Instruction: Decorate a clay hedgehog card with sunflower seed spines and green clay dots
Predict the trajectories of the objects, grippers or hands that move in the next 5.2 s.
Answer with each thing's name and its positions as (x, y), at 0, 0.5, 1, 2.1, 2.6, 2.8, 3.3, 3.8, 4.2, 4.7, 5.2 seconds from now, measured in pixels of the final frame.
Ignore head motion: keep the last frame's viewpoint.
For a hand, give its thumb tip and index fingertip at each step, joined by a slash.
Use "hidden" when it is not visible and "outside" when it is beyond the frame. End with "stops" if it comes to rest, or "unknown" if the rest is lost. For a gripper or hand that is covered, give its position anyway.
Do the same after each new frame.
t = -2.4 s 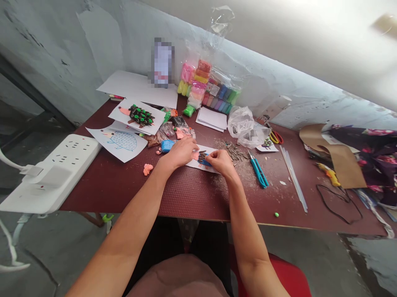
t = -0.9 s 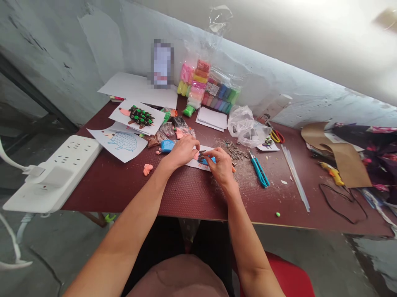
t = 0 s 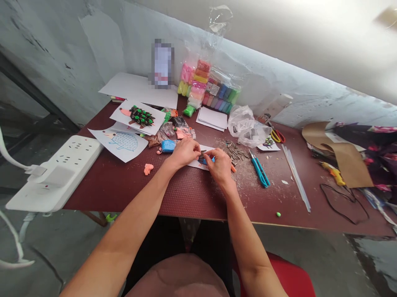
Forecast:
sunflower seed: hidden hidden hidden hidden (228, 146) (223, 149) (220, 149) (213, 153) (207, 155) (204, 155) (204, 154)
left hand: (197, 153)/(199, 155) (196, 153)/(199, 155) (197, 153)/(199, 154) (190, 146)/(195, 145) (190, 146)/(194, 145) (190, 145)/(195, 144) (190, 145)/(194, 145) (190, 139)/(196, 138) (191, 142)/(197, 141) (190, 142)/(196, 143) (190, 143)/(196, 144)
right hand: (205, 155)/(202, 156) (206, 156)/(201, 156) (204, 156)/(200, 156) (226, 153)/(224, 153) (228, 145)/(228, 148) (223, 147)/(224, 150) (220, 146)/(222, 150) (214, 153)/(216, 155) (209, 155)/(210, 157) (206, 156)/(205, 157) (205, 155)/(205, 159)

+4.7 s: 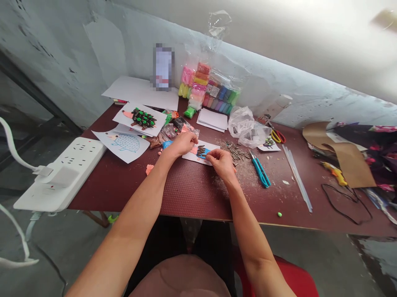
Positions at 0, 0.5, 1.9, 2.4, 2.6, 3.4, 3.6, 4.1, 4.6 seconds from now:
sunflower seed: hidden hidden hidden (221, 150) (219, 153) (211, 156) (207, 159) (204, 157) (203, 156)
right hand: (207, 157)/(206, 158) (206, 156)/(206, 160) (223, 151)/(222, 153) (226, 151)/(222, 148) (222, 152)/(220, 151) (212, 156)/(211, 156) (208, 159)/(207, 161) (207, 157)/(206, 162) (205, 156)/(203, 160)

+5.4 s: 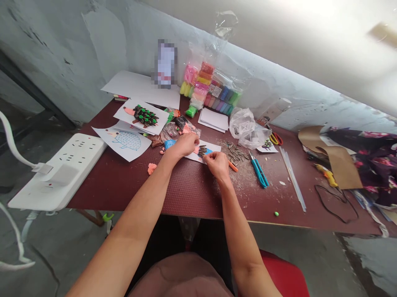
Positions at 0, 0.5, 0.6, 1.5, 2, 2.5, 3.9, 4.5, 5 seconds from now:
sunflower seed: hidden hidden hidden (228, 144) (210, 146) (207, 147) (206, 147) hidden hidden
right hand: (205, 157)/(205, 163) (231, 153)/(229, 154) (236, 152)/(233, 152) (229, 146)/(228, 146) (212, 147)/(210, 148) (210, 146)/(208, 151) (209, 147)/(208, 152) (224, 152)/(223, 153) (231, 146)/(227, 144)

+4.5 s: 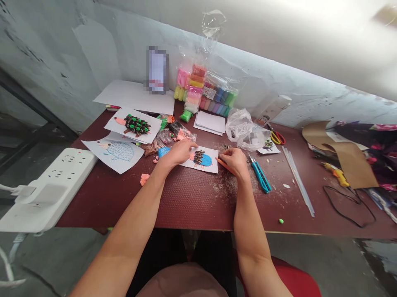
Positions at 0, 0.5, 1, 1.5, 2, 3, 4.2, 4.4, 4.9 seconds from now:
sunflower seed: hidden hidden (218, 146) (207, 154) (205, 153) (204, 153) hidden hidden hidden
right hand: (222, 156)/(221, 157) (229, 149)/(225, 147) (220, 148)/(217, 148) (210, 154)/(207, 156) (207, 153)/(205, 158) (206, 155)/(205, 161) (232, 149)/(230, 150) stops

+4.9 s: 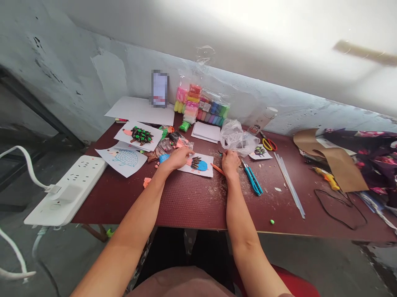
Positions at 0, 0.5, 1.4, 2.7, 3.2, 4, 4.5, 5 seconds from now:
sunflower seed: hidden hidden hidden hidden hidden (220, 154) (208, 160) (206, 161)
right hand: (224, 153)/(224, 154) (210, 158)/(206, 158) (207, 159)/(205, 161) (204, 160)/(203, 163) (218, 153)/(216, 151) (222, 154)/(220, 156) (210, 160)/(208, 163) (209, 161)/(207, 165)

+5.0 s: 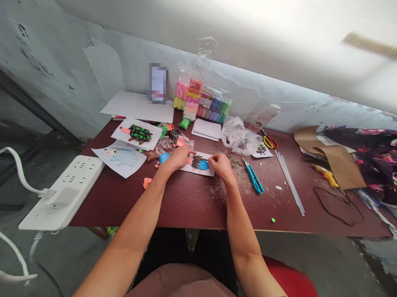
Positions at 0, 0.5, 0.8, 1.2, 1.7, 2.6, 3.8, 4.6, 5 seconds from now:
right hand: (210, 160)/(208, 163) (209, 159)/(206, 162) (208, 159)/(206, 162) (208, 158)/(206, 162) (228, 155)/(228, 156) (208, 161)/(206, 162) (205, 161)/(204, 166) (204, 160)/(204, 165) (227, 159)/(227, 160)

